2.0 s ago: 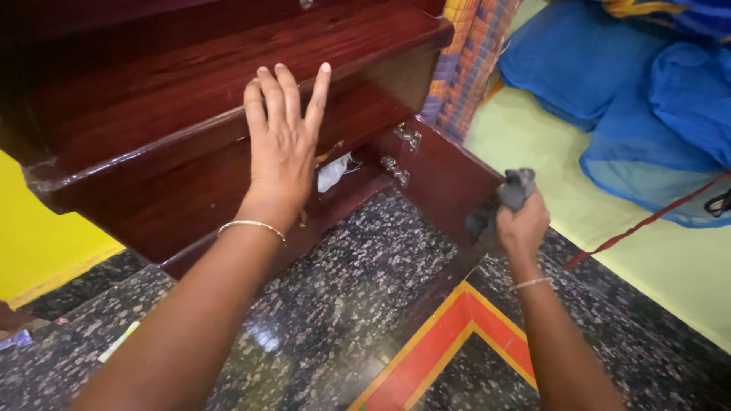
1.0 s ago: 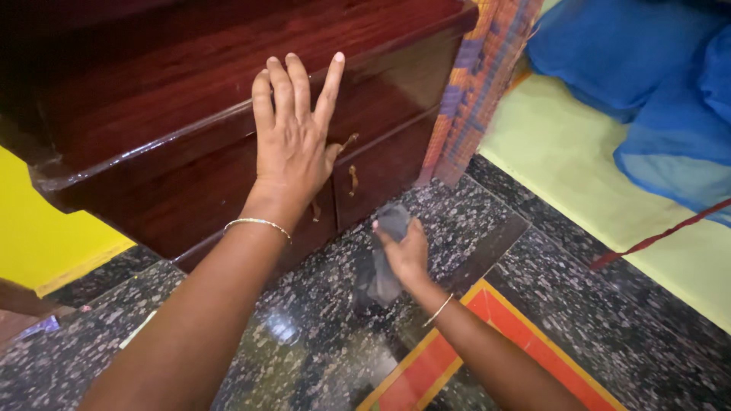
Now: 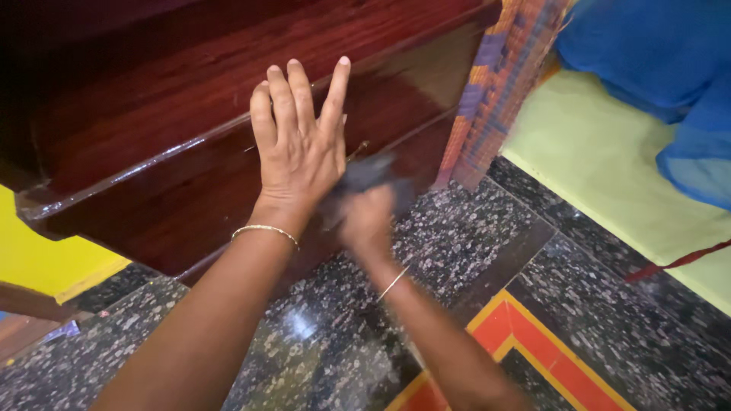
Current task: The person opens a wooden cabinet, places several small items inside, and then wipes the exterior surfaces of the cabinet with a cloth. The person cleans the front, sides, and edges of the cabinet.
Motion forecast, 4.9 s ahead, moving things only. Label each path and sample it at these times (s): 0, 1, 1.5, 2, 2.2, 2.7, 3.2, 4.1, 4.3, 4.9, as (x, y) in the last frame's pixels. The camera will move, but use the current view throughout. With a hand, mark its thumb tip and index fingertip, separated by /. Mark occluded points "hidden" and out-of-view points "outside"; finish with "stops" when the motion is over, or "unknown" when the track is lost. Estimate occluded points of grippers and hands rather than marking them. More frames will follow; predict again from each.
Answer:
dark grey cloth: (365, 183) (402, 153) (466, 129) (386, 228) (452, 131) (411, 210) (334, 273) (345, 269) (301, 306) (381, 242)
left hand: (338, 115)/(336, 63) (352, 125)/(338, 69) (346, 120)/(339, 68) (340, 117)/(335, 67) (333, 118)/(333, 65) (331, 119)/(330, 67) (334, 116)/(332, 65) (328, 116)/(327, 67) stops
right hand: (344, 206)/(346, 207) (392, 177)/(385, 160) (446, 141)/(450, 126) (405, 200)/(401, 201) (455, 134)/(476, 119) (421, 195)/(425, 200) (371, 235)/(352, 245) (357, 259)/(351, 260) (299, 295)/(293, 288) (389, 242)/(392, 234)

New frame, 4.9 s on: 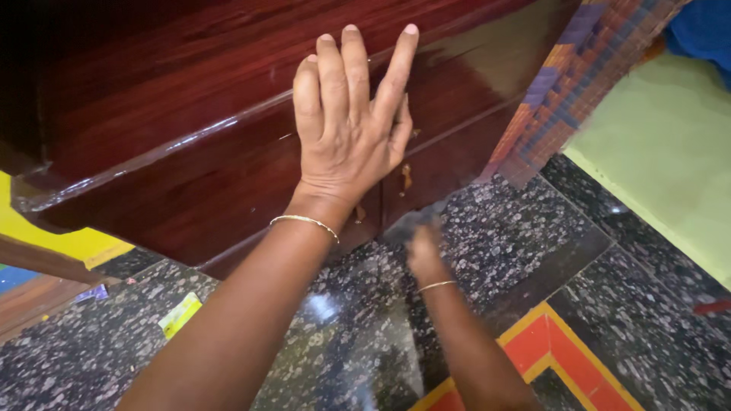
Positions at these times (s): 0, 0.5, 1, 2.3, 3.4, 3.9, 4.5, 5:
dark grey cloth: (412, 225) (390, 240) (404, 232) outside outside outside (62, 175) (139, 192)
left hand: (384, 97)/(398, 32) (387, 101)/(400, 37) (385, 101)/(390, 41) outside outside outside (39, 146)/(60, 129) (134, 189)/(137, 180)
right hand: (421, 226)/(424, 217) (388, 233)/(395, 223) (385, 247)/(400, 231) unknown

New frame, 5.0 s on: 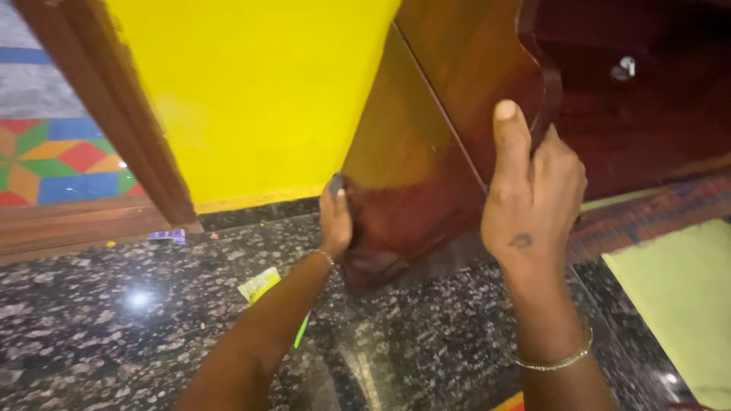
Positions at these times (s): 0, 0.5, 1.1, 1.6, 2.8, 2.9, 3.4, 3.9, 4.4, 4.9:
dark grey cloth: (336, 192) (337, 240) (402, 303) (309, 223) (299, 316) (299, 317) (275, 287) (286, 278) (350, 239) (408, 187)
green toothbrush: (304, 324) (304, 324) (304, 324) (304, 324) (326, 301) (330, 306) (342, 311) (537, 285) (539, 153) hidden
yellow and white packet: (260, 287) (260, 287) (260, 287) (260, 287) (338, 295) (337, 298) (340, 302) (523, 291) hidden hidden
left hand: (340, 192)/(332, 181) (346, 226)/(342, 237) (375, 268)/(381, 280) (323, 207)/(308, 202) (335, 291)/(329, 297) (332, 290)/(327, 294) (299, 268)/(296, 262) (307, 248)/(293, 244) (347, 205)/(341, 213) (410, 185)/(413, 162)
right hand: (512, 107)/(505, 154) (510, 100)/(502, 142) (506, 103)/(504, 133) (340, 313)/(335, 286) (342, 304)/(330, 299) (344, 298)/(330, 298) (342, 309)/(336, 303) (528, 312)/(517, 279) (517, 87)/(501, 84) (533, 60)/(519, 49)

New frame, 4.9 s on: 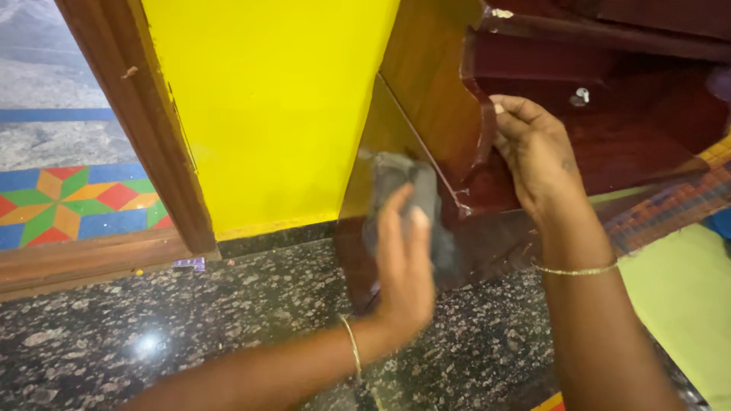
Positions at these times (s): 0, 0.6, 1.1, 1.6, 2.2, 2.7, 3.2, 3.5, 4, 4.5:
dark grey cloth: (405, 211) (379, 143) (391, 105) (425, 178) (338, 218) (327, 205) (346, 307) (386, 283) (414, 255) (654, 262)
left hand: (408, 209)/(409, 191) (399, 170)/(398, 144) (421, 135)/(421, 98) (452, 213)/(462, 167) (352, 209)/(345, 199) (336, 210)/(338, 199) (352, 287)/(351, 277) (396, 277)/(384, 255) (446, 290)/(433, 243) (582, 304)/(598, 244)
right hand: (499, 108)/(488, 99) (497, 122)/(488, 117) (493, 124)/(486, 116) (497, 122)/(490, 110) (494, 126)/(486, 119) (500, 113)/(492, 109) (492, 118)/(488, 107) (499, 119)/(495, 112) (529, 213)/(535, 204) (645, 272)/(675, 253)

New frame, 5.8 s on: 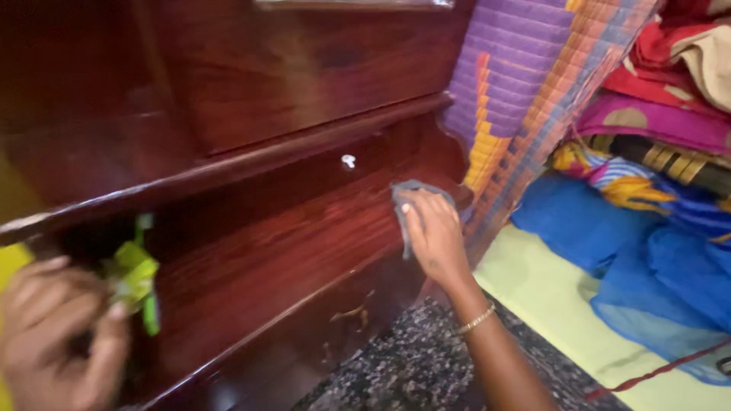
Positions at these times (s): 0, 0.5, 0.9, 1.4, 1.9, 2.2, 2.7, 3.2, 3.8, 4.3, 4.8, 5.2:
dark grey cloth: (416, 205) (363, 144) (95, 60) outside hidden hidden hidden hidden hidden hidden hidden hidden
left hand: (125, 303)/(119, 308) (159, 196)/(152, 191) (127, 59)/(125, 65) outside unknown
right hand: (407, 210)/(401, 196) (376, 112)/(367, 110) (172, 42)/(175, 53) outside unknown

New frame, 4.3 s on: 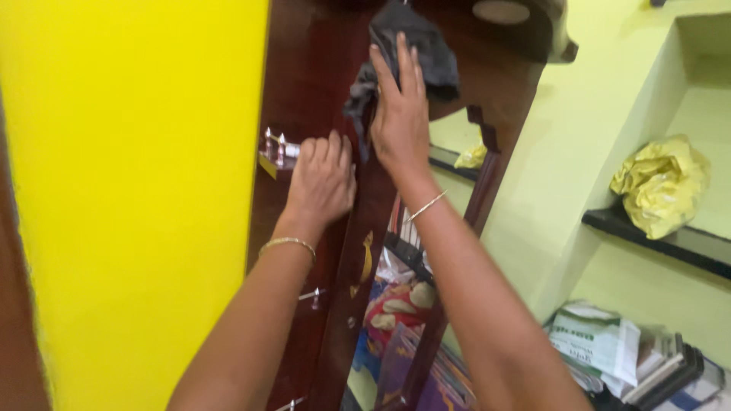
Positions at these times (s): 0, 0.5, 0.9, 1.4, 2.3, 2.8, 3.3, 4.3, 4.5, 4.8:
dark grey cloth: (402, 66) (392, 93) (384, 175) (368, 249) (333, 331) (329, 361) (291, 218) (284, 298) (305, 266) (290, 346)
left hand: (350, 168)/(341, 133) (346, 172)/(338, 148) (347, 172)/(338, 137) (377, 188)/(350, 132) (378, 194)/(351, 133) (362, 221)/(364, 166) (264, 245)/(246, 220) (260, 244)/(245, 218) stops
right hand: (389, 96)/(380, 50) (365, 115)/(365, 91) (356, 191)/(358, 169) (335, 272)/(335, 249) (323, 346)/(351, 331) (331, 355)/(355, 337) (288, 217)/(302, 186) (294, 283)/(286, 271) (331, 275)/(323, 258) (305, 343)/(306, 331)

